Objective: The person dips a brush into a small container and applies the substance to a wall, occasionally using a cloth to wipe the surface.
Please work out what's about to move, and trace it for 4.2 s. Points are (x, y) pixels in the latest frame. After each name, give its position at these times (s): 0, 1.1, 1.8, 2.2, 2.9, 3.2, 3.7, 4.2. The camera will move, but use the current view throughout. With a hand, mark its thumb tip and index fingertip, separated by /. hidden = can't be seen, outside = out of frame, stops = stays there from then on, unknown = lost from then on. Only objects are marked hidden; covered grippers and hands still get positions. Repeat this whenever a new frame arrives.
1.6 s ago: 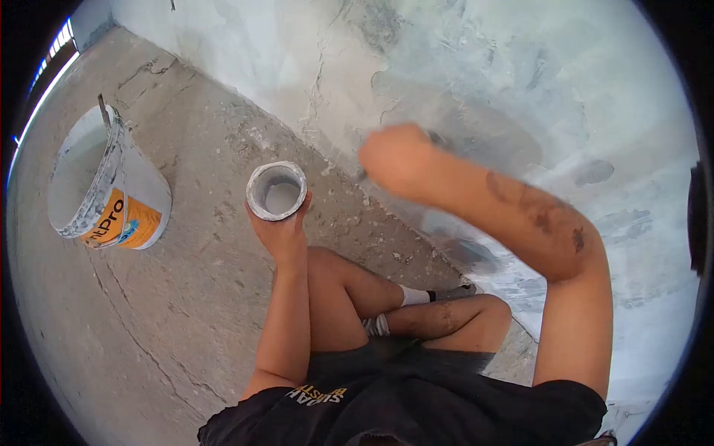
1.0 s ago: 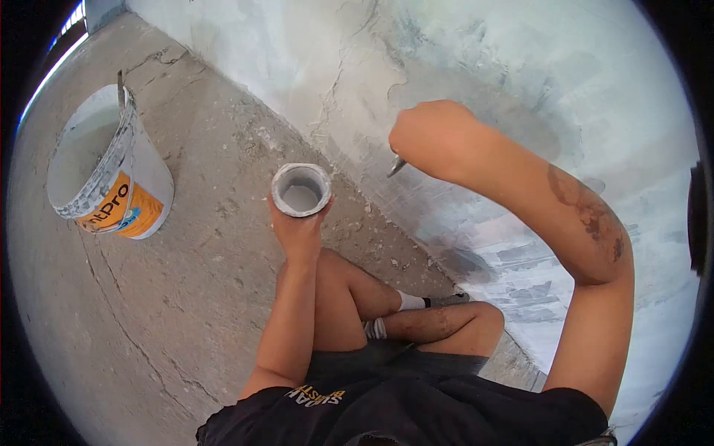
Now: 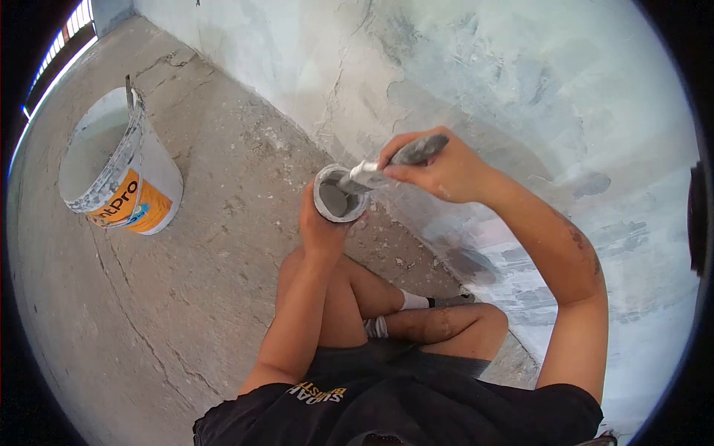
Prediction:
small round paint container: (340, 195) (335, 193) (331, 192) (338, 196) (340, 195) (338, 195) (336, 196) (394, 233)
paint-covered flat brush: (386, 167) (384, 152) (383, 97) (379, 23) (418, 81) outside (444, 208) (450, 248)
left hand: (366, 211)/(330, 178) (361, 208)/(326, 177) (355, 205)/(322, 176) (359, 211)/(328, 181) (359, 211)/(329, 178) (359, 209)/(328, 177) (361, 212)/(328, 179) (416, 257)/(396, 215)
right hand: (391, 175)/(387, 170) (397, 158)/(398, 157) (376, 120)/(383, 119) (376, 18)/(376, 20) (414, 77)/(411, 79) outside (468, 207)/(462, 209) (448, 264)/(445, 254)

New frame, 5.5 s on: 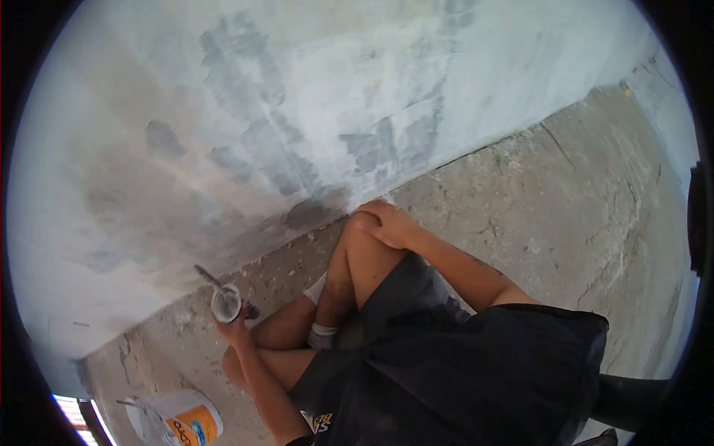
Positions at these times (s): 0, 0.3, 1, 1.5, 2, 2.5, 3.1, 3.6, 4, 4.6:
small round paint container: (229, 304) (225, 308) (232, 307) (243, 303) (249, 298) (239, 290) stops
paint-covered flat brush: (216, 285) (210, 288) (222, 287) (240, 282) (251, 280) (241, 256) (247, 252) (250, 250) (250, 263) (252, 258)
left hand: (246, 303)/(223, 299) (237, 305)/(218, 299) (249, 307)/(224, 300) (259, 306)/(230, 294) (262, 302)/(237, 289) (251, 293)/(229, 284) stops
right hand: (363, 222)/(363, 211) (349, 238)/(350, 229) (325, 283)/(326, 278) (274, 298)/(281, 278) (249, 287)/(255, 285) (239, 251)/(244, 251) (247, 237)/(250, 238) (251, 233)/(253, 234) (252, 255)/(254, 260) (255, 243)/(253, 246)

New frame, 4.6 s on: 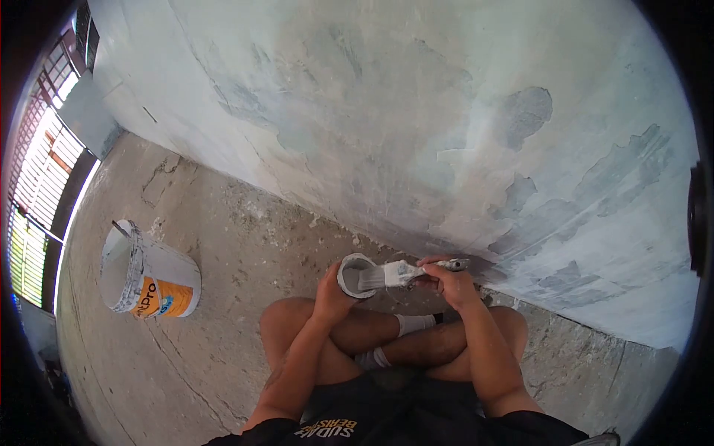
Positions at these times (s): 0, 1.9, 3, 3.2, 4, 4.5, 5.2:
small round paint container: (359, 275) hidden hidden (340, 270) stops
paint-covered flat brush: (412, 271) (572, 341) (554, 347) (562, 340) (585, 339) (621, 325) (596, 331)
right hand: (430, 264)/(424, 262) (570, 353)/(571, 350) (556, 353)/(555, 350) (563, 346)/(562, 343) (587, 340)/(587, 337) (614, 346)/(616, 340) (595, 339)/(596, 334)

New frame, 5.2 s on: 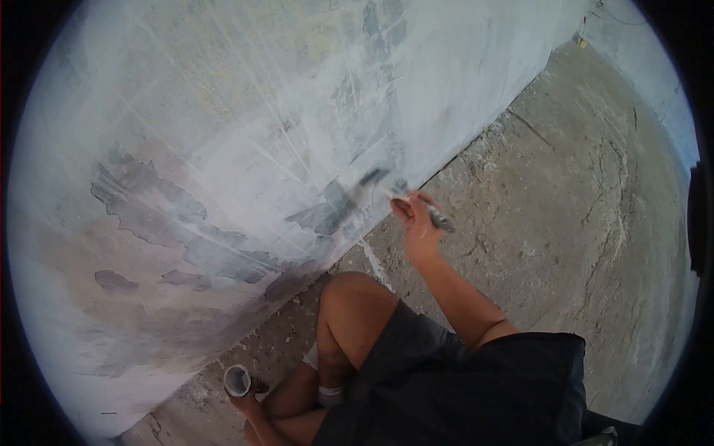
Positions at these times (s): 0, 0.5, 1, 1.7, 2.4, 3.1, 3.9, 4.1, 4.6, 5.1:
paint-covered flat brush: (406, 195) (399, 226) (396, 210) (400, 246) (374, 218) (372, 239) (381, 249) (360, 235) (345, 236) (299, 283)
right hand: (415, 199)/(412, 195) (404, 232)/(403, 227) (403, 218)/(400, 211) (405, 247)/(403, 244) (389, 230)/(387, 223) (380, 244)/(378, 237) (386, 249)/(384, 245) (370, 234)/(366, 231) (358, 253)/(353, 245) (325, 302)/(308, 291)

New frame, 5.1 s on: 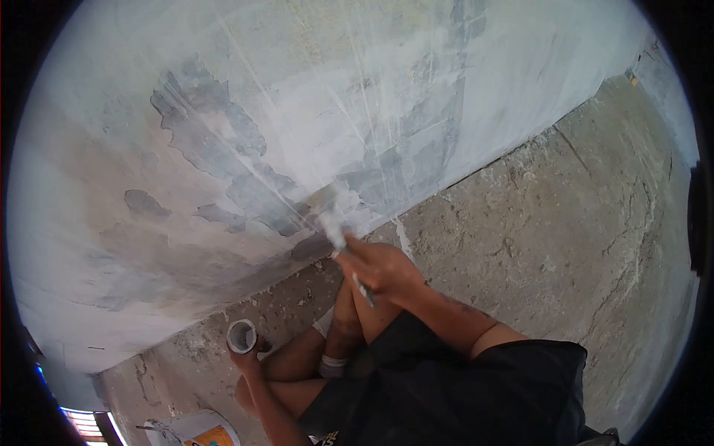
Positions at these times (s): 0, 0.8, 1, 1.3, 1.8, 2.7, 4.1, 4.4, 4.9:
paint-covered flat brush: (339, 241) (364, 237) (351, 247) (408, 216) (404, 222) (400, 235) (246, 335) (258, 310) (275, 272)
right hand: (360, 265)/(348, 250) (377, 264)/(369, 249) (369, 270)/(359, 256) (411, 236)/(407, 225) (410, 237)/(407, 228) (410, 241)/(403, 235) (247, 338)/(246, 335) (257, 310)/(257, 309) (292, 280)/(276, 280)

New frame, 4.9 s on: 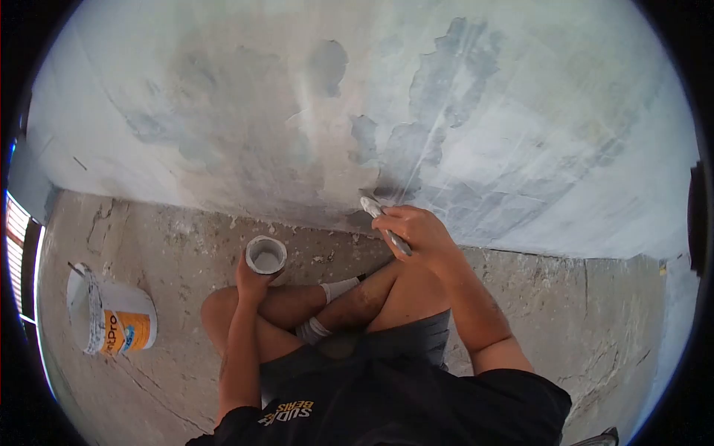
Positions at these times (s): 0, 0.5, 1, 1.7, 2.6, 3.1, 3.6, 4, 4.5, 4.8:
paint-covered flat brush: (382, 220) (464, 153) (363, 253) (390, 250) (413, 235) (419, 213) (364, 242) (368, 239) (375, 236) (370, 254)
right hand: (391, 237)/(378, 227) (462, 191)/(458, 169) (361, 274)/(363, 272) (405, 268)/(390, 258) (424, 256)/(410, 242) (414, 246)/(413, 238) (358, 259)/(356, 257) (366, 262)/(360, 254) (371, 257)/(370, 253) (370, 268)/(370, 264)

